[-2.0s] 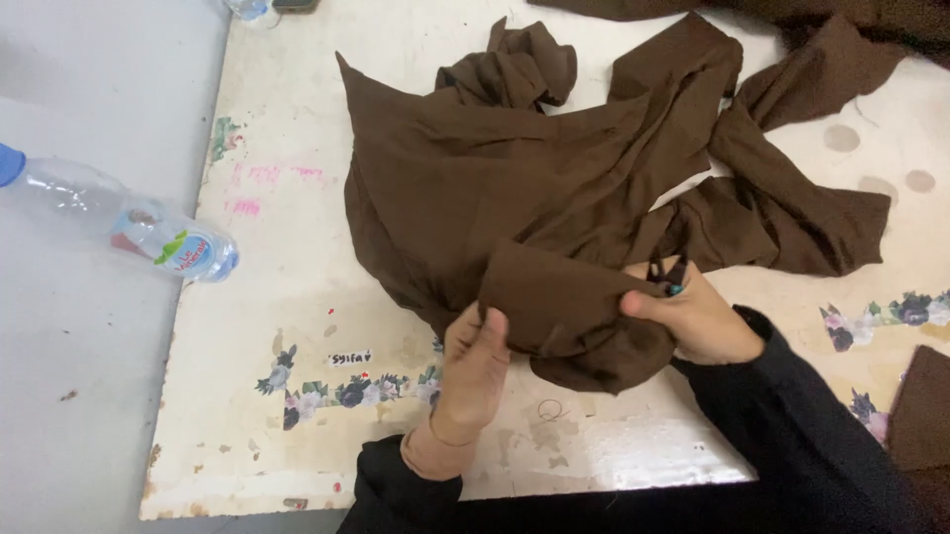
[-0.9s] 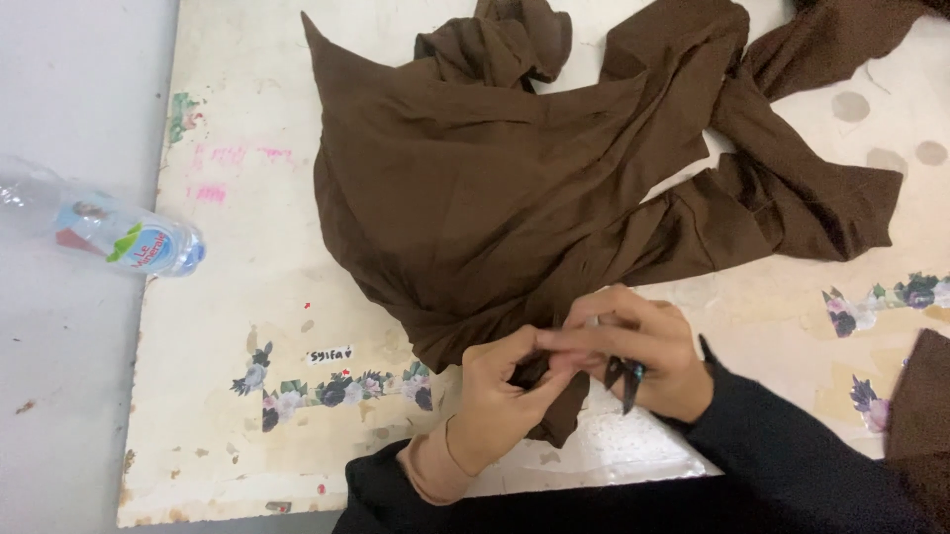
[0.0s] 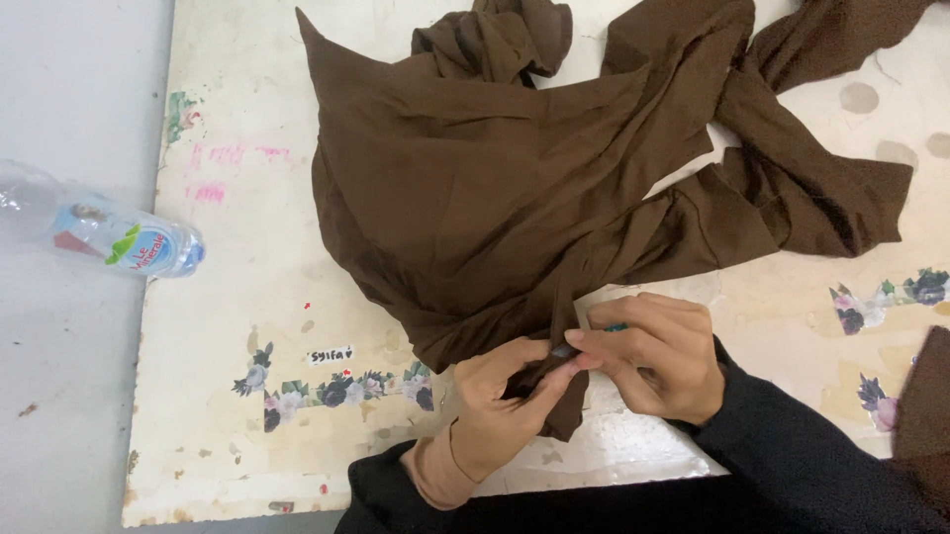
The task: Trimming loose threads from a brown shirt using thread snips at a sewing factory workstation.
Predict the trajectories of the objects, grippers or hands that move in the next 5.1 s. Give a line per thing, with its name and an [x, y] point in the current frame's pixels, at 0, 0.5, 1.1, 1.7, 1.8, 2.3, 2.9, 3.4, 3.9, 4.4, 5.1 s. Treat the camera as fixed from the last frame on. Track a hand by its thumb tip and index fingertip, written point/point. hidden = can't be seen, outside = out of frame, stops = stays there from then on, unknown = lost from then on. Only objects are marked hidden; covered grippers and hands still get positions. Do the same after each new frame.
brown shirt: [497, 197] [508, 198] [519, 218] [510, 211] [512, 209] [518, 209] [516, 207] [517, 207] [520, 206] [528, 214] [513, 247]
black and teal thread snips: [594, 335] [640, 314] [672, 243] [631, 388] [625, 396] [650, 332] [666, 315] [617, 345] [655, 329] [626, 334] [643, 331]
left hand: [574, 364]/[556, 357] [525, 332]/[538, 314] [529, 423]/[566, 378] [569, 360]/[566, 359] [576, 358]/[580, 350] [572, 347]/[576, 347] [569, 352]/[559, 351] [573, 358]/[565, 352] [579, 359]/[568, 351] [593, 352]/[580, 341] [585, 305]/[590, 311]
right hand: [576, 352]/[574, 337] [587, 330]/[580, 335] [628, 226]/[659, 270] [569, 362]/[562, 323] [578, 351]/[565, 339] [584, 332]/[581, 341] [638, 333]/[623, 295] [594, 356]/[588, 326] [628, 343]/[614, 312] [617, 333]/[581, 334] [657, 314]/[610, 304]

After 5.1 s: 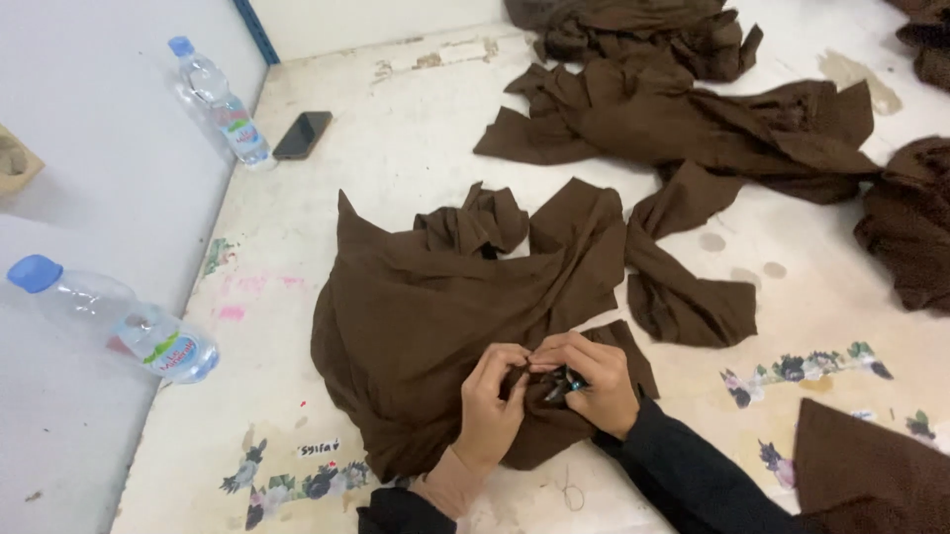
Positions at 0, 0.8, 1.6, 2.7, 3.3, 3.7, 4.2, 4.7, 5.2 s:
brown shirt: [472, 326] [471, 309] stops
black and teal thread snips: [564, 383] [589, 361] [556, 377] [552, 387] [581, 368] [570, 387] [595, 416] [561, 381] [576, 383]
left hand: [523, 365]/[526, 369] [526, 409]/[522, 415] [513, 419]/[509, 435] [511, 406]/[510, 425] [508, 416]/[508, 428] [502, 410]/[508, 422] [520, 419]/[514, 432] [512, 408]/[505, 423] [516, 416]/[503, 439]
right hand: [574, 372]/[538, 362] [581, 388]/[565, 351] [540, 390]/[547, 373] [537, 402]/[538, 378] [565, 377]/[558, 358] [547, 397]/[539, 383] [577, 406]/[546, 410] [546, 399]/[553, 372] [549, 405]/[557, 364]

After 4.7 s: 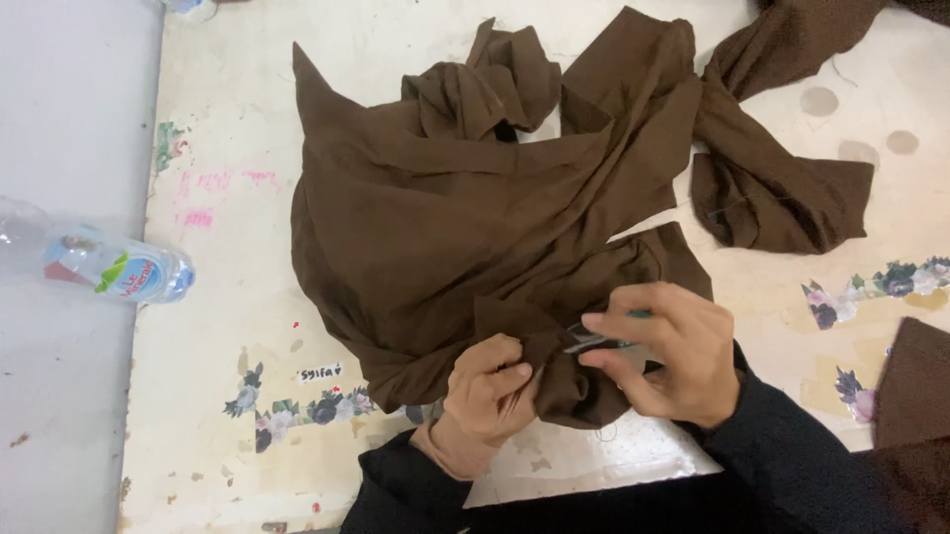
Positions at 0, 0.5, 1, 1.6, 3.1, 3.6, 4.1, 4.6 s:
brown shirt: [482, 220] [483, 219] [491, 229] [503, 261] [482, 245] [485, 244] [497, 243] [504, 242]
black and teal thread snips: [604, 334] [627, 340] [697, 327] outside [638, 495] [658, 471] [703, 468] [674, 530]
left hand: [533, 348]/[524, 367] [538, 361]/[521, 388] [556, 373]/[559, 393] [641, 524]/[639, 521] [605, 507]/[600, 515] [549, 497]/[531, 491] [587, 476]/[588, 468] [584, 480]/[585, 486]
right hand: [581, 356]/[593, 321] [587, 370]/[600, 311] [644, 327]/[650, 359] [665, 527]/outside [625, 488]/[621, 500] [609, 452]/[607, 454] [650, 438]/[640, 414] [624, 473]/[602, 480]

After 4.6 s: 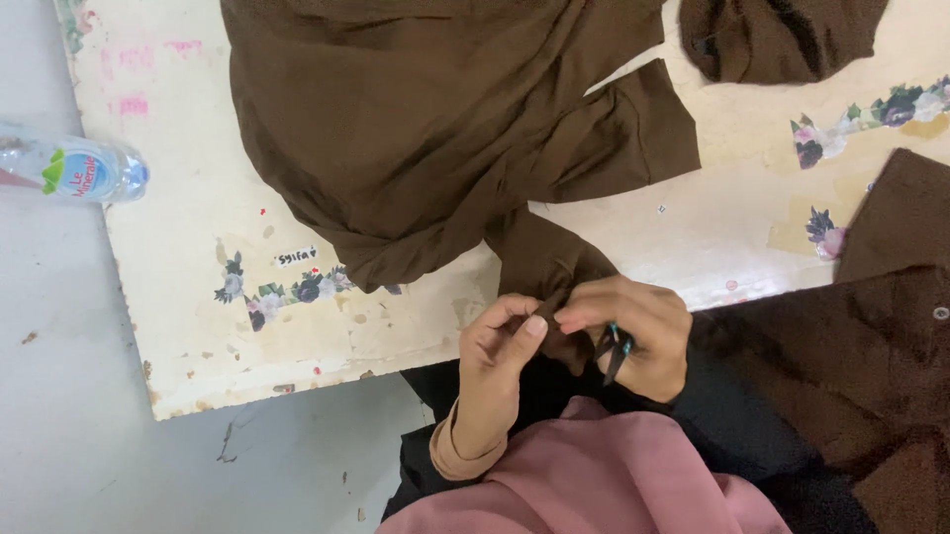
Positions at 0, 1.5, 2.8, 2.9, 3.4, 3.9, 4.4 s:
brown shirt: [445, 82] [447, 84] [447, 83] [445, 83] [450, 88] [453, 96] [452, 104]
black and teal thread snips: [613, 350] [646, 330] [591, 326] [590, 327] [596, 289] [642, 270] [746, 277]
left hand: [539, 319]/[542, 325] [531, 318]/[551, 320] [533, 322]/[545, 321] [533, 322]/[545, 319] [558, 361]/[536, 332] [486, 326]/[499, 304] [478, 371]/[479, 379]
right hand: [573, 308]/[551, 315] [581, 361]/[580, 309] [569, 334]/[564, 308] [571, 331]/[562, 318] [551, 315]/[537, 285] [626, 293]/[564, 234] [686, 299]/[675, 296]

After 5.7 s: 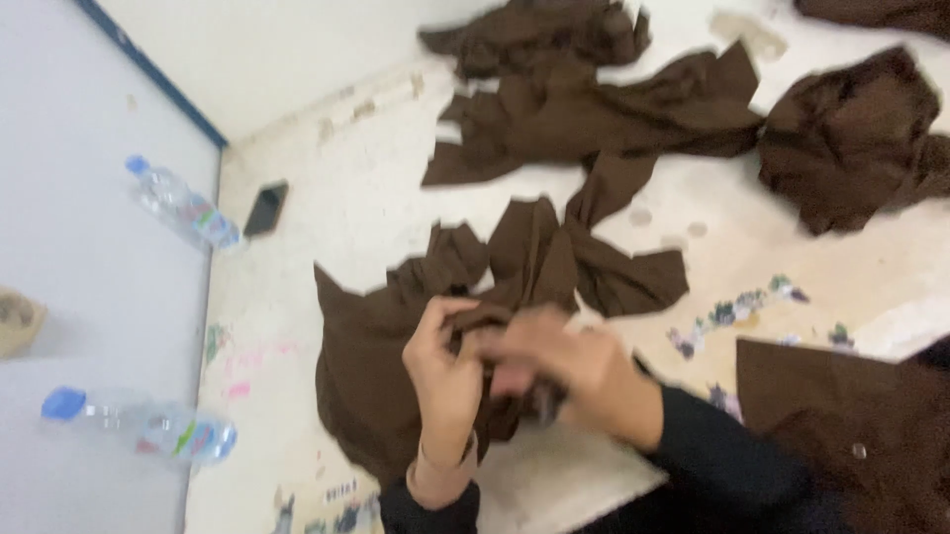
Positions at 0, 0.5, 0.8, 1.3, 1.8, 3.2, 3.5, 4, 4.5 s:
brown shirt: [453, 349] [454, 333] [463, 321] [462, 316] [435, 334] [424, 335] [426, 338] [419, 332] [418, 330]
black and teal thread snips: [543, 398] [488, 351] [536, 337] [549, 272] [525, 309] [542, 278] [571, 278] [537, 262] [552, 278]
left hand: [478, 329]/[482, 313] [440, 307]/[431, 309] [397, 321]/[392, 282] [428, 305]/[429, 297] [468, 293]/[453, 334] [458, 322]/[447, 324] [459, 321]/[466, 314] [451, 306]/[449, 332] [467, 316]/[429, 305]
right hand: [511, 376]/[486, 346] [498, 328]/[477, 334] [515, 355]/[488, 333] [560, 267]/[528, 265] [489, 299]/[477, 290] [510, 309]/[505, 317] [537, 283]/[550, 313] [506, 278]/[485, 242] [506, 287]/[490, 258]

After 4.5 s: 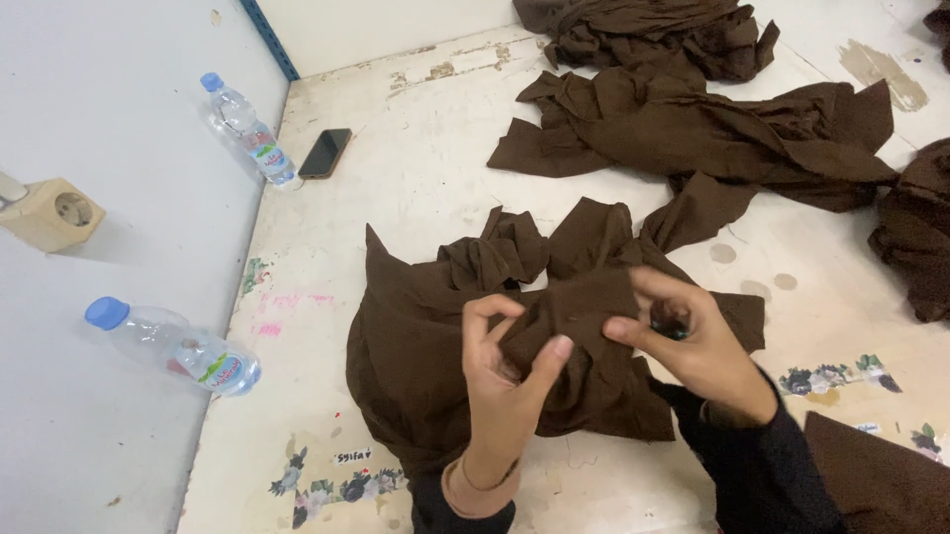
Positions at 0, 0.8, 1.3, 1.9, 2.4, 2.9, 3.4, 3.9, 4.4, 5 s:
brown shirt: [502, 341] [496, 341] [494, 340] [496, 338] [505, 332] [503, 333] [500, 338] [500, 341] [474, 367] [458, 363]
black and teal thread snips: [669, 320] [717, 335] [640, 317] [630, 398] [637, 341] [609, 355] [656, 321] [683, 388] [775, 275] [568, 442]
left hand: [566, 342]/[523, 318] [539, 328]/[508, 314] [536, 340]/[511, 326] [586, 370]/[534, 314] [581, 367]/[526, 315] [578, 369]/[522, 320] [550, 363]/[543, 345] [480, 360]/[515, 381] [313, 440]/[273, 464] [424, 464]/[370, 437]
right hand: [610, 316]/[598, 279] [716, 334]/[676, 350] [587, 315]/[589, 262] [589, 351]/[592, 344] [621, 377]/[622, 307] [594, 358]/[592, 344] [620, 352]/[597, 324] [637, 359]/[640, 383] [720, 242]/[720, 241] [579, 443]/[543, 427]

